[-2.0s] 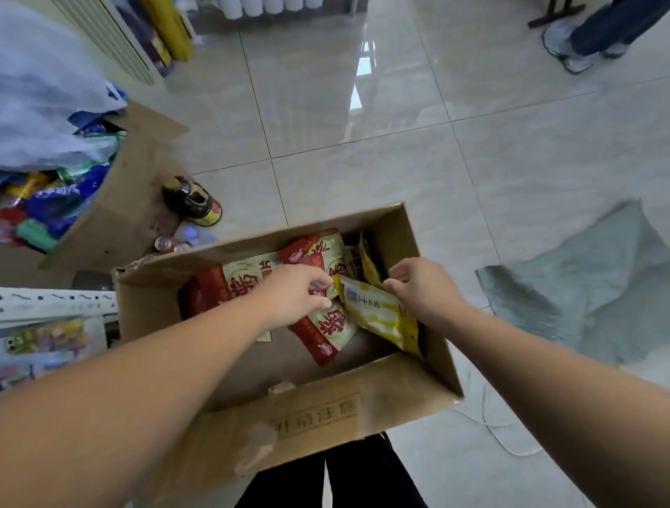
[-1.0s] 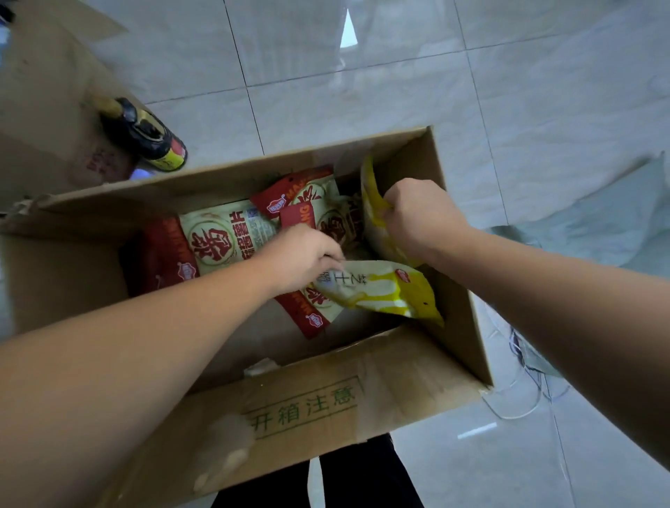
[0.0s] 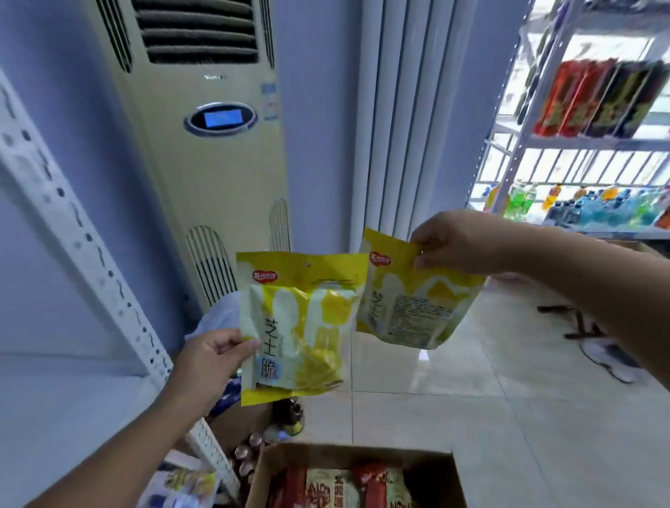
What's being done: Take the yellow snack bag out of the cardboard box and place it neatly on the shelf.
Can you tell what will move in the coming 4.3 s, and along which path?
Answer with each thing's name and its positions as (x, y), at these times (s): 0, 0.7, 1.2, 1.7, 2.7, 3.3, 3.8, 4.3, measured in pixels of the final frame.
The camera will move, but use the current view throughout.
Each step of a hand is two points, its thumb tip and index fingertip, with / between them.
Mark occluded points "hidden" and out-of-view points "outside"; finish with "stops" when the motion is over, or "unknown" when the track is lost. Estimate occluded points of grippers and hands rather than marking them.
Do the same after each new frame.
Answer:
yellow snack bag: (415, 293) (173, 454) hidden hidden hidden hidden hidden hidden
right hand: (415, 258)/(411, 260) (110, 347)/(136, 333) unknown

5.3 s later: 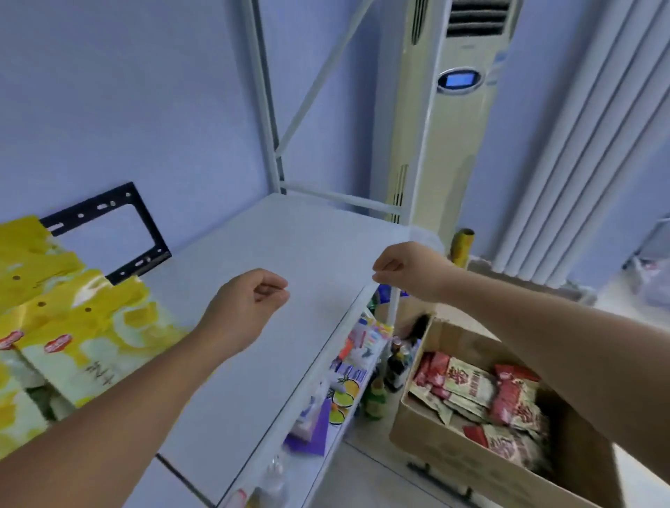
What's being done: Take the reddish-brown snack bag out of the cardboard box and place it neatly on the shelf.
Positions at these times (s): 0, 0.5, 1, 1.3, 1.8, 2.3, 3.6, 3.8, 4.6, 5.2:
reddish-brown and cream snack bag: (461, 377) (461, 377) (461, 377) (461, 377) (461, 377) (461, 377) (469, 350) (467, 328) (450, 207) (260, 252)
reddish-brown and cream snack bag: (516, 406) (516, 406) (516, 406) (516, 406) (516, 406) (516, 406) (513, 401) (523, 377) (465, 225) (315, 245)
left hand: (285, 294)/(286, 288) (454, 308)/(457, 306) (500, 314)/(501, 314) (488, 315)/(488, 314) (455, 350)/(456, 350) (447, 375)/(440, 373) (455, 347)/(454, 348) (461, 330)/(463, 330) (421, 196)/(412, 196) (201, 223)/(199, 222)
right hand: (375, 276)/(378, 272) (543, 309)/(541, 309) (587, 338)/(586, 340) (581, 347)/(579, 349) (543, 378)/(542, 381) (527, 387)/(525, 385) (524, 382)/(524, 385) (539, 359)/(539, 365) (492, 196)/(488, 200) (334, 204)/(330, 211)

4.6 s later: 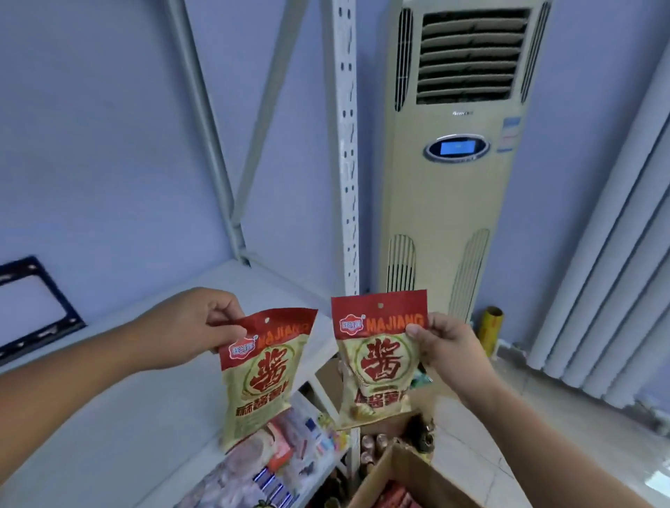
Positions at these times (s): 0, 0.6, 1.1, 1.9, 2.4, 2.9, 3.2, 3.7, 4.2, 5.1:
reddish-brown and cream snack bag: (264, 372) outside outside outside outside outside stops
reddish-brown and cream snack bag: (380, 356) (145, 369) (130, 320) (107, 274) (101, 271) stops
left hand: (256, 336)/(246, 334) outside outside outside outside (6, 281)/(10, 275) (97, 307)/(101, 301) (239, 357)/(245, 350) (426, 442)/(427, 433) outside
right hand: (410, 328)/(405, 331) (155, 328)/(155, 334) (132, 286)/(131, 292) (109, 247)/(104, 249) (103, 252)/(101, 256) (134, 257)/(139, 262) (168, 300)/(167, 301) (294, 351)/(299, 348) (512, 449)/(512, 448) outside

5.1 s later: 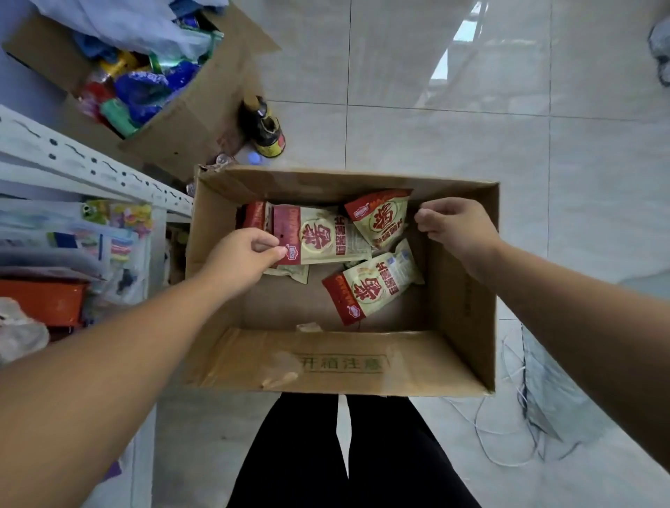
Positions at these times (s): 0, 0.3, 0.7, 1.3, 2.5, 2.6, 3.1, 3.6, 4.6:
reddish-brown and cream snack bag: (319, 235) (319, 235) (319, 235) (315, 228) (195, 201) (122, 164) hidden hidden hidden
reddish-brown and cream snack bag: (380, 217) (380, 217) (380, 217) (359, 232) (345, 113) outside hidden hidden hidden
left hand: (286, 250)/(280, 244) (283, 244)/(277, 240) (289, 240)/(274, 233) (294, 247)/(295, 242) (118, 196)/(109, 219) outside unknown
right hand: (418, 210)/(417, 210) (399, 215)/(399, 213) (396, 207)/(396, 204) (377, 227)/(386, 215) (414, 120)/(403, 156) (419, 20)/(394, 77) unknown

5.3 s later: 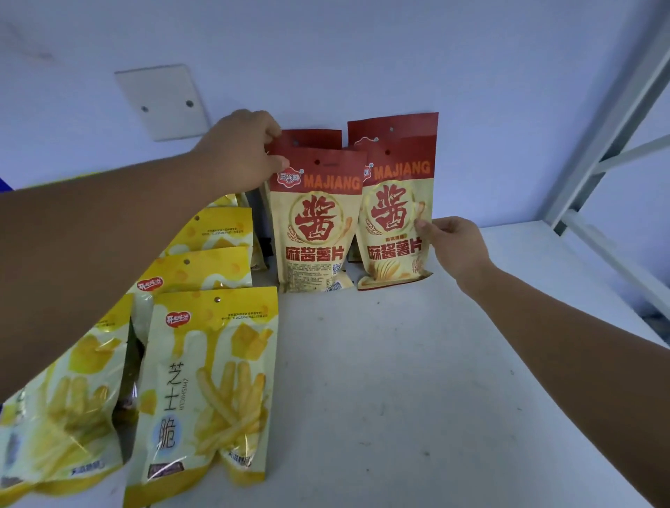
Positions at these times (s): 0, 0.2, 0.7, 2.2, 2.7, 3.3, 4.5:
left hand: (289, 161)/(276, 135) (294, 164)/(289, 149) (397, 320)/(402, 305) outside outside outside outside
right hand: (423, 218)/(423, 233) (444, 223)/(460, 239) (533, 392)/(525, 401) outside outside outside outside

